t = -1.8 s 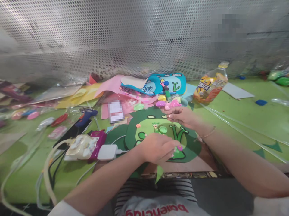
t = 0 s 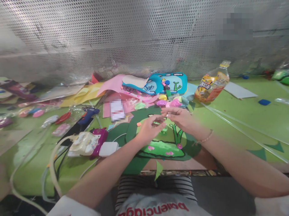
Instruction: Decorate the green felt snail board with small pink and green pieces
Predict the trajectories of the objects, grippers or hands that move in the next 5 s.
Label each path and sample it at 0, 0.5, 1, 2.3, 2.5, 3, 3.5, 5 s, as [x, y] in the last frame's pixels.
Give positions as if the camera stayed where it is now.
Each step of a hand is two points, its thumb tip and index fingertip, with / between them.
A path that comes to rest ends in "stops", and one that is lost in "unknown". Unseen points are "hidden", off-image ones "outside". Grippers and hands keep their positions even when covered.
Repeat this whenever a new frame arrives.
small green clay piece: [164, 118] [164, 119] [166, 122] [163, 119] [162, 120] [162, 120] [162, 118] [157, 119]
left hand: [166, 124]/[164, 120] [167, 122]/[166, 124] [166, 122]/[168, 124] [166, 120]/[165, 125] [165, 121]/[163, 125] [163, 119]/[162, 123] [163, 117]/[162, 124] [156, 121]/[156, 122]
right hand: [165, 117]/[162, 111] [164, 119]/[159, 114] [166, 118]/[166, 116] [168, 112]/[162, 115] [168, 111]/[163, 114] [164, 117]/[159, 115] [161, 120]/[161, 119] [162, 123]/[159, 124]

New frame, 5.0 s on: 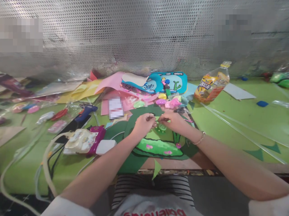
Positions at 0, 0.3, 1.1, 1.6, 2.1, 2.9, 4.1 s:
left hand: [155, 120]/[155, 121] [153, 123]/[155, 123] [151, 125]/[154, 127] [151, 126]/[154, 127] [150, 126]/[154, 128] [151, 127]/[154, 128] [149, 129]/[153, 129]
right hand: [161, 122]/[158, 123] [161, 124]/[157, 125] [161, 123]/[156, 124] [161, 125]/[155, 126] [162, 125]/[157, 127] [161, 123]/[163, 130] [160, 121]/[162, 129]

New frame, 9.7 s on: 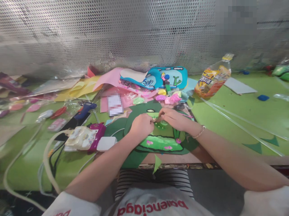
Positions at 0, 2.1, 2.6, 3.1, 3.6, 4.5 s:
right hand: [162, 116]/[159, 119] [177, 99]/[180, 110] [182, 96]/[182, 109] [181, 96]/[180, 110] [182, 95]/[178, 109] [174, 101]/[171, 113]

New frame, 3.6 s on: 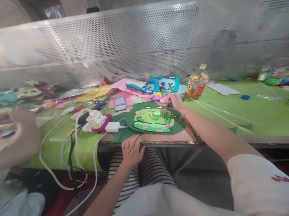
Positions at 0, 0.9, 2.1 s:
left hand: [142, 146]/[142, 138] [136, 145]/[140, 141] [128, 146]/[134, 145]
right hand: [169, 92]/[169, 104] [163, 97]/[162, 106] [165, 97]/[163, 108]

